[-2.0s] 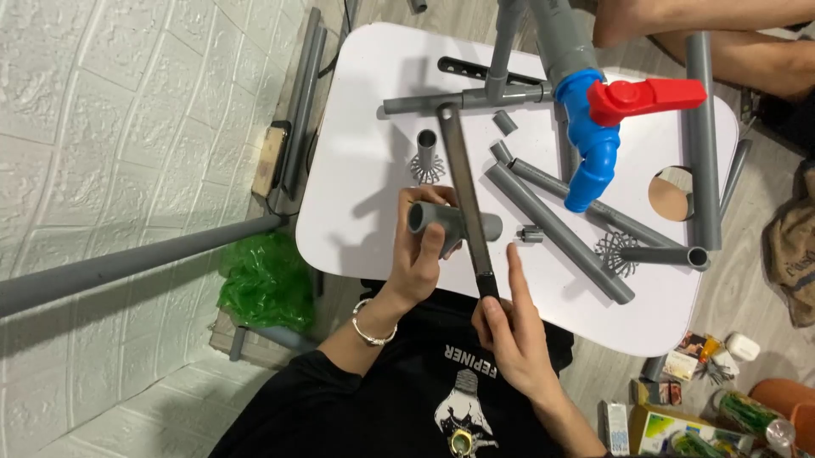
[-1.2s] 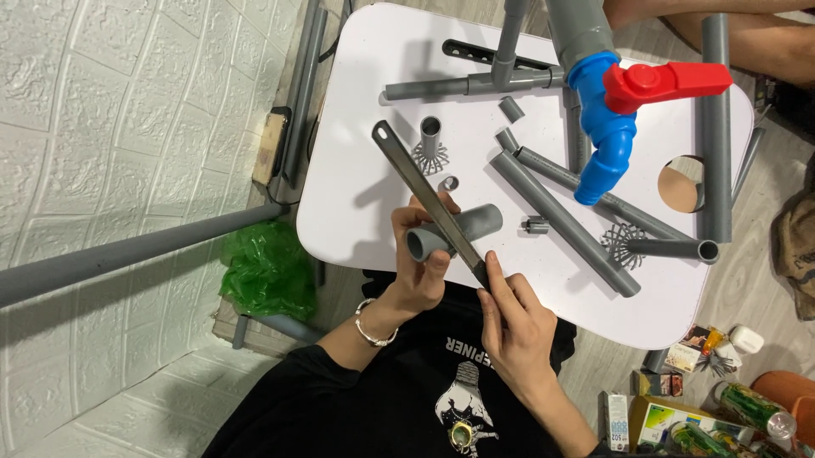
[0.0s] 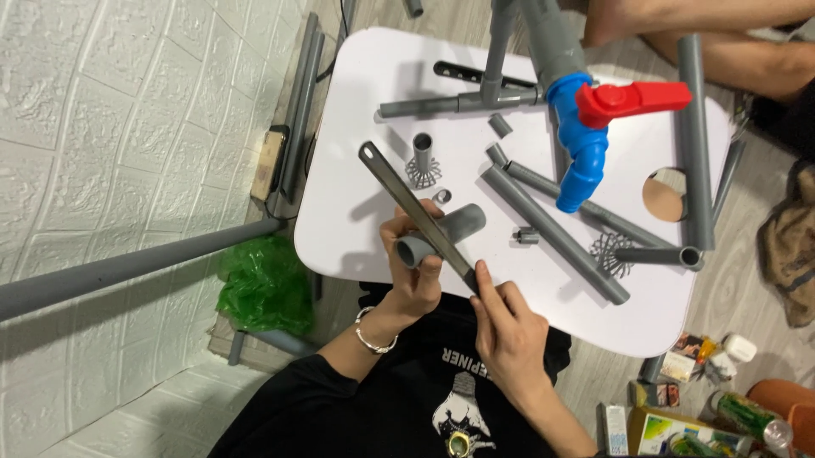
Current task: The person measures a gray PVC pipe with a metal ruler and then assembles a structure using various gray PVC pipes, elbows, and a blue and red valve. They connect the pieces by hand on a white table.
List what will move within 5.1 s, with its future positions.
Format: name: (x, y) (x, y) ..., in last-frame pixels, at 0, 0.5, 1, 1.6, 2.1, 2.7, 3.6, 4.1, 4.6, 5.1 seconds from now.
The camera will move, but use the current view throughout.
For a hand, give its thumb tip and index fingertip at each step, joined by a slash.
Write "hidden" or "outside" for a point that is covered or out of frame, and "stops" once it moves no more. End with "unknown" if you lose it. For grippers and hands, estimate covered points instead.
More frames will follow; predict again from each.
gray PVC tee fitting: (441, 234) (459, 242) (456, 237) (456, 237) (455, 233) (455, 237) (448, 247) (456, 252) (451, 244) (449, 247)
metal saw blade with black grip: (433, 234) (443, 220) (447, 221) (452, 222) (450, 223) (452, 224) (469, 230) stops
left hand: (435, 262)/(422, 221) (458, 263)/(446, 232) (453, 261)/(440, 223) (454, 261)/(444, 226) (453, 261)/(444, 209) (453, 266)/(446, 240) (437, 284)/(426, 235) (452, 286)/(439, 238) (445, 279)/(433, 231) (444, 284)/(430, 234)
right hand: (477, 293)/(479, 262) (482, 286)/(486, 252) (485, 287)/(488, 255) (486, 288)/(492, 256) (486, 286)/(492, 254) (484, 286)/(486, 252) (493, 312)/(492, 263) stops

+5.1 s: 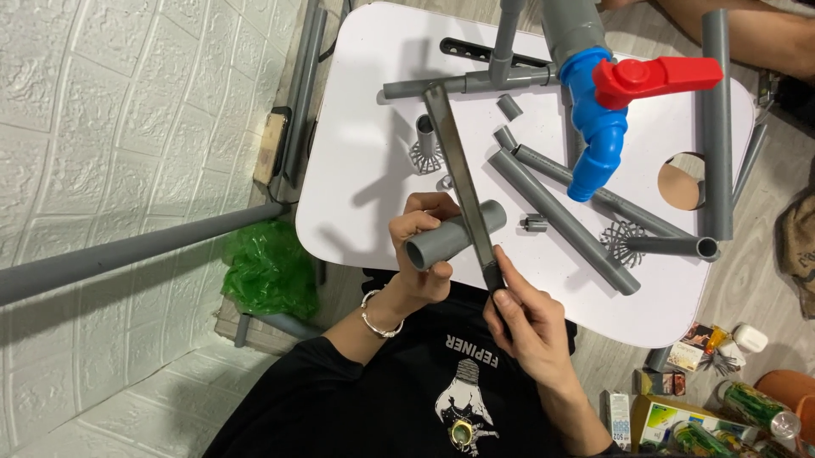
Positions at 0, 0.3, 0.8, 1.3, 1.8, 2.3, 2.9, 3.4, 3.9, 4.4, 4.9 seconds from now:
gray PVC tee fitting: (455, 234) (457, 230) (459, 235) (450, 232) (452, 241) (450, 251) (485, 229) (477, 232) (473, 230) (476, 236) (452, 221)
metal saw blade with black grip: (474, 216) (463, 217) (480, 211) (497, 234) (537, 249) (549, 243) (475, 248) (470, 232) (471, 229) (460, 219) (466, 223)
left hand: (449, 273)/(435, 221) (449, 273)/(443, 237) (449, 270)/(441, 223) (423, 230)/(437, 206) (454, 241)/(444, 186) (443, 222)/(454, 201) (476, 255)/(454, 200) (476, 263)/(445, 234) (470, 265)/(440, 240) (474, 273)/(444, 248) (457, 254)/(422, 233)
right hand: (498, 296)/(496, 248) (487, 299)/(484, 251) (497, 296)/(497, 247) (511, 313)/(519, 269) (555, 302)/(561, 275) (565, 300)/(572, 273) (511, 311)/(521, 277) (493, 304)/(503, 272) (493, 302)/(502, 269) (489, 296)/(497, 262) (484, 297)/(491, 264)

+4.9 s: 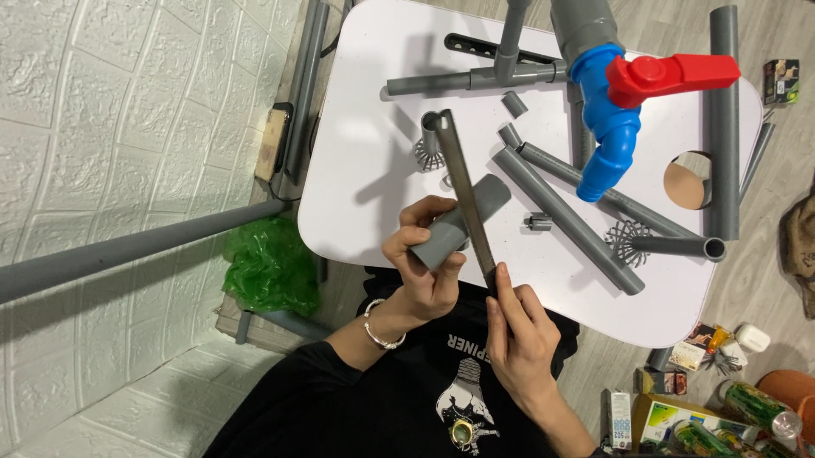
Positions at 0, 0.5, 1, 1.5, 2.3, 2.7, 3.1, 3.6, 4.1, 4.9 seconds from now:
gray PVC tee fitting: (460, 223) (481, 240) (456, 212) (472, 219) (478, 232) (480, 231) (482, 231) (475, 224) (468, 235) (464, 231)
metal saw blade with black grip: (474, 223) (459, 216) (486, 220) (509, 232) (495, 232) (500, 228) (486, 233) (494, 232) (546, 215) (509, 211)
left hand: (464, 256)/(428, 234) (477, 277)/(446, 253) (451, 242)/(421, 216) (463, 245)/(440, 213) (461, 252)/(449, 223) (454, 254)/(453, 224) (455, 262)/(452, 226) (452, 248)/(449, 212) (467, 241)/(470, 218) (482, 234)/(469, 208)
right hand: (490, 298)/(499, 265) (492, 295)/(499, 262) (502, 295)/(510, 265) (526, 304)/(524, 271) (521, 308)/(519, 267) (518, 307)/(518, 267) (510, 308)/(506, 271) (514, 302)/(509, 259) (546, 288)/(573, 248) (531, 289)/(533, 241)

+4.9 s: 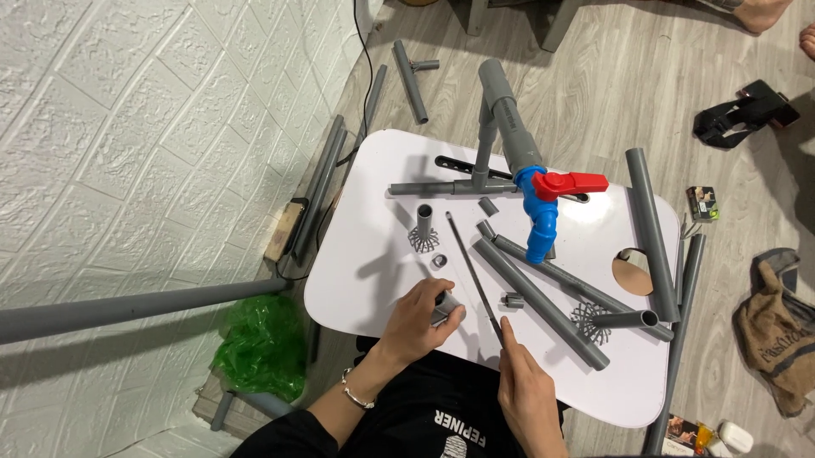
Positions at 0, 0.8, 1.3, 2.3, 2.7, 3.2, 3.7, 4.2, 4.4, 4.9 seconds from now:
gray PVC tee fitting: (446, 305) (453, 309) (451, 319) (473, 319) (470, 333) (471, 335) (468, 338) (464, 342) stops
metal saw blade with black grip: (483, 293) (491, 294) (487, 295) (483, 332) (458, 345) (459, 335) (447, 362) (446, 363) (444, 367) (437, 369)
left hand: (460, 310)/(450, 286) (457, 324)/(449, 287) (456, 326)/(448, 298) (459, 302)/(477, 275) (465, 293)/(493, 290) (464, 295)/(494, 285) (448, 391)/(490, 290) (457, 384)/(485, 312) (452, 392)/(486, 310) (457, 391)/(488, 316)
right hand: (504, 363)/(503, 318) (497, 356)/(507, 314) (499, 355)/(509, 317) (510, 383)/(512, 356) (507, 380)/(510, 355) (511, 372)/(514, 349) (510, 389)/(509, 366) (507, 391)/(508, 368) (508, 394)/(506, 369) (502, 390)/(502, 367)

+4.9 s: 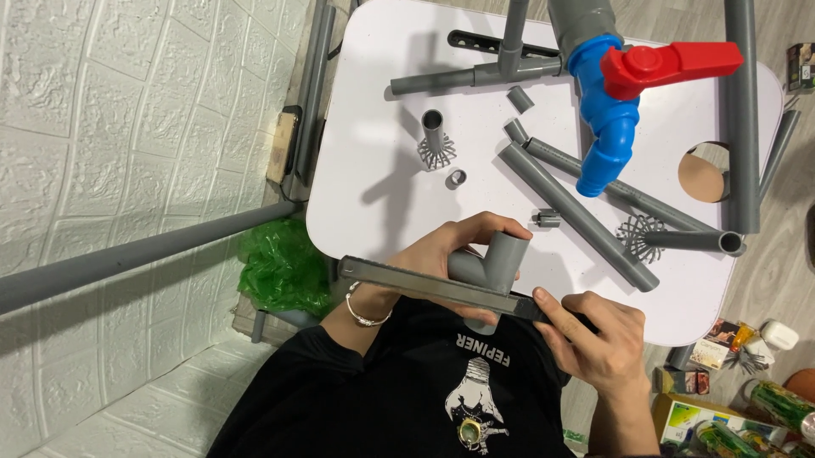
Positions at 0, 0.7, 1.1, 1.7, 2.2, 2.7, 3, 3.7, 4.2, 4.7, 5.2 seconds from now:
gray PVC tee fitting: (495, 277) (491, 275) (490, 276) (492, 273) (489, 272) (500, 265) (506, 258) (514, 248) (505, 263) (508, 271) (499, 260)
metal saw blade with black grip: (462, 295) (458, 293) (457, 295) (458, 298) (456, 292) (466, 280) (471, 272) (477, 256) (474, 268) (483, 275) (470, 270)
left hand: (484, 328)/(522, 240) (481, 322)/(516, 241) (481, 324)/(515, 242) (486, 333)/(514, 237) (488, 321)/(510, 234) (500, 320)/(517, 220) (504, 309)/(519, 211) (510, 299)/(525, 207) (505, 304)/(523, 223) (510, 314)/(527, 230) (506, 306)/(511, 219)
right hand: (538, 314)/(539, 292) (539, 314)/(536, 292) (535, 315)/(537, 294) (536, 318)/(536, 297) (536, 310)/(538, 291) (541, 307)/(547, 285) (541, 301)/(545, 280) (540, 299)/(543, 272) (535, 298)/(541, 275) stops

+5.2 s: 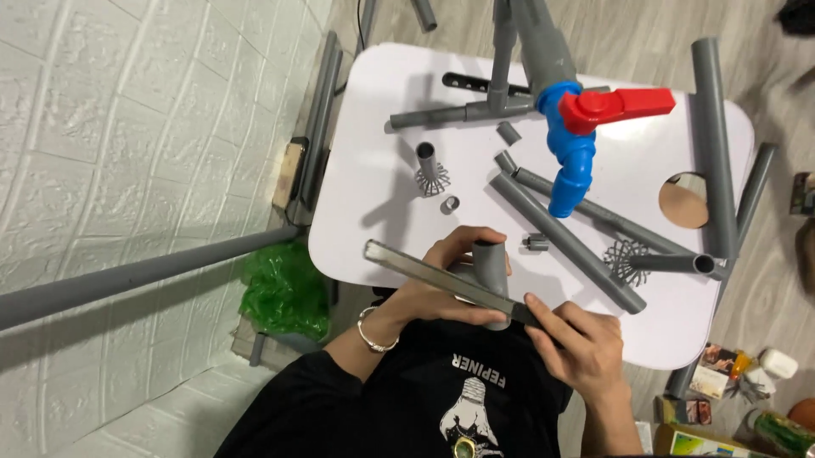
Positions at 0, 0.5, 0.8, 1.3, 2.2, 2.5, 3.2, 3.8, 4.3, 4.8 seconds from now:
gray PVC tee fitting: (490, 280) (491, 282) (495, 275) (496, 277) (487, 291) (384, 248) (344, 138) (366, 131) (435, 118) (441, 116)
metal saw blade with black grip: (466, 290) (466, 295) (467, 291) (470, 288) (468, 286) (478, 277) (467, 258) stops
gray pipe assembly with blue and red valve: (548, 64) (548, 64) (548, 64) (548, 64) (548, 64) (548, 64) (548, 64) (573, 68) (571, 73) (575, 59)
left hand: (497, 324)/(501, 242) (497, 328)/(502, 246) (498, 324)/(502, 236) (502, 321)/(503, 238) (494, 316)/(499, 256) (379, 245)/(382, 207) (343, 139)/(321, 126) (362, 136)/(357, 118) (433, 120)/(430, 108) (414, 129)/(419, 105)
right hand: (530, 320)/(530, 298) (530, 320)/(533, 300) (531, 321)/(533, 300) (536, 320)/(537, 298) (531, 316)/(535, 297) (532, 312)/(529, 287) (493, 120)/(545, 59) (494, 82)/(497, 69) (500, 78)/(510, 57) (505, 76)/(515, 57)

